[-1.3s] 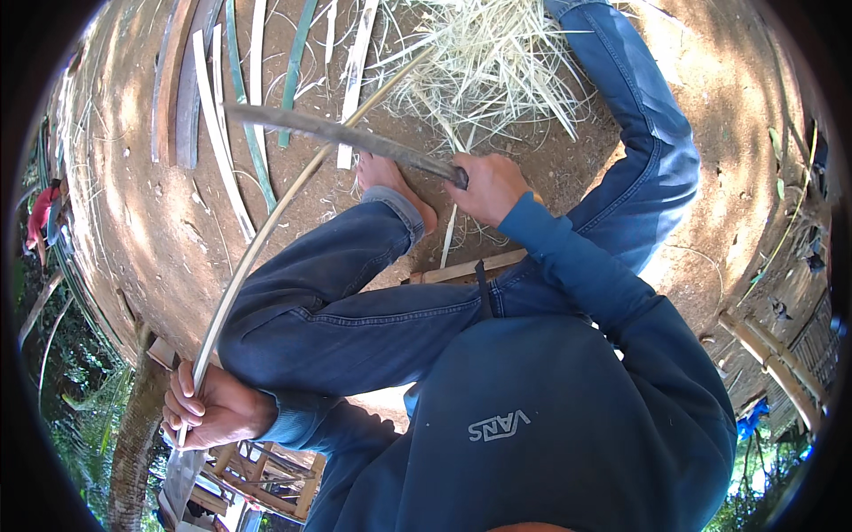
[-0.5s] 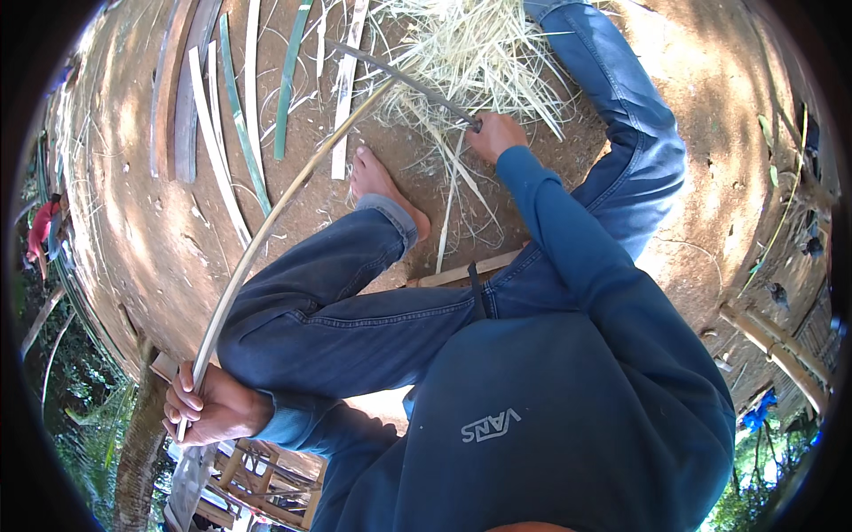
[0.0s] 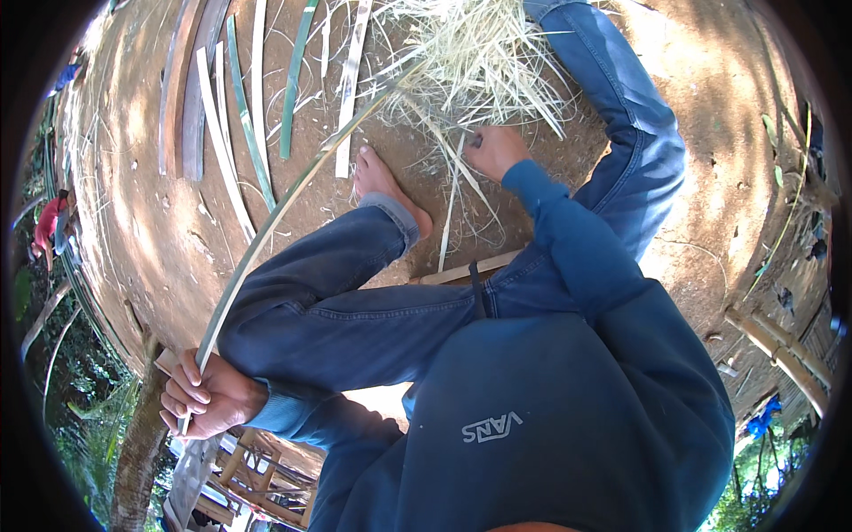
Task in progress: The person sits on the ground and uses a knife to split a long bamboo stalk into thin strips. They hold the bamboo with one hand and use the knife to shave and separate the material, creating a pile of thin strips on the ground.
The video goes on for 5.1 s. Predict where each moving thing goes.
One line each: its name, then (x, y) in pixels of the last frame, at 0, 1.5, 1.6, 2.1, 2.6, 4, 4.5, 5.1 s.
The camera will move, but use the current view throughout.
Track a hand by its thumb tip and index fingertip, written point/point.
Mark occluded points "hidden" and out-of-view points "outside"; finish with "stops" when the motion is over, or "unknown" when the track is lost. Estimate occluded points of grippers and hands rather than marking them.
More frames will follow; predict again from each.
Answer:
long machete knife: (429, 112) (416, 94) (399, 113) (434, 81) (452, 78) (348, 154) (432, 83) (363, 139)
long green bamboo slat: (273, 219) (282, 212) (284, 210) (285, 207) (277, 205) (275, 207) (273, 203) (267, 207)
left hand: (157, 406)/(185, 407) (165, 418)/(195, 418) (165, 416)/(194, 418) (161, 411)/(191, 416) (164, 399)/(182, 403) (162, 397)/(172, 390) (160, 400)/(170, 388) (158, 401)/(163, 378)
right hand: (474, 146)/(482, 140) (480, 150)/(486, 145) (474, 156)/(480, 150) (488, 138)/(495, 136) (495, 138)/(502, 137) (445, 176)/(455, 171) (483, 140)/(490, 137) (450, 172)/(457, 166)

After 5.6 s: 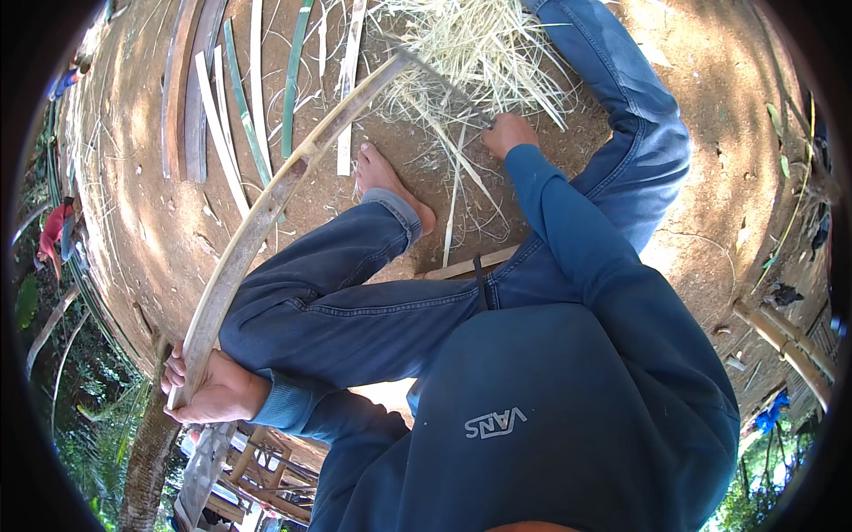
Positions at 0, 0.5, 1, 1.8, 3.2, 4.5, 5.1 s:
long machete knife: (443, 84) (329, 168) (446, 91) (341, 171) (349, 161) (418, 97) (447, 90)
long green bamboo slat: (266, 210) (258, 219) (250, 211) (256, 224) (255, 227) (265, 212) (269, 207)
left hand: (164, 411)/(169, 385) (166, 413)/(167, 383) (168, 423)/(140, 368) (164, 413)/(156, 395) (162, 415)/(159, 400) (161, 417)/(155, 408) (162, 420)/(161, 410)
right hand: (486, 135)/(493, 133) (432, 182)/(440, 176) (478, 139)/(491, 140) (434, 198)/(445, 192) (444, 187)/(452, 182) (480, 148)/(487, 143) (489, 141)/(496, 138)

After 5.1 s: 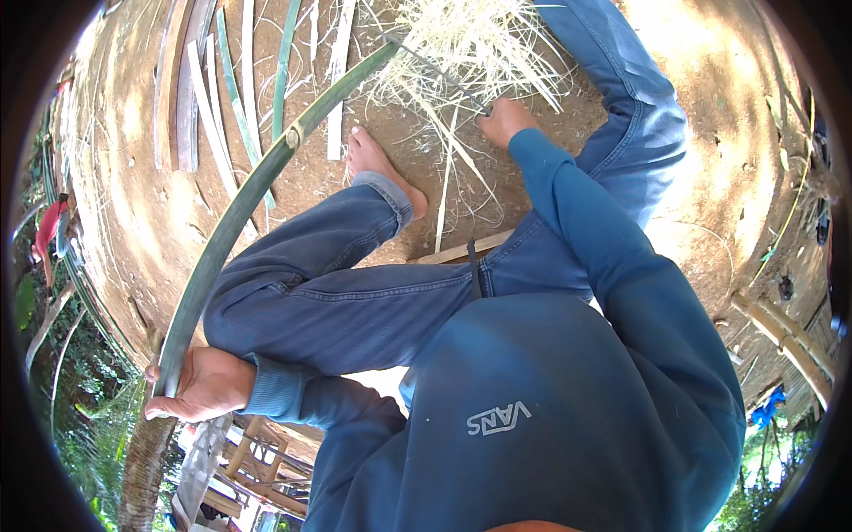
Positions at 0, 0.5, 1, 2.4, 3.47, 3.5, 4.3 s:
long machete knife: (439, 73) (317, 133) (328, 126) (439, 77) (266, 211) (255, 227) (324, 158)
long green bamboo slat: (254, 189) (247, 202) (246, 204) (251, 194) (220, 241) (219, 249) (232, 225)
left hand: (145, 410)/(145, 400) (146, 406)/(142, 394) (146, 405)/(142, 393) (146, 408)/(147, 394) (164, 427)/(146, 383) stops
right hand: (482, 124)/(489, 121) (411, 169)/(422, 164) (418, 165)/(430, 161) (476, 126)/(487, 125) (384, 226)/(393, 213) (381, 231)/(391, 218) (436, 183)/(447, 178)

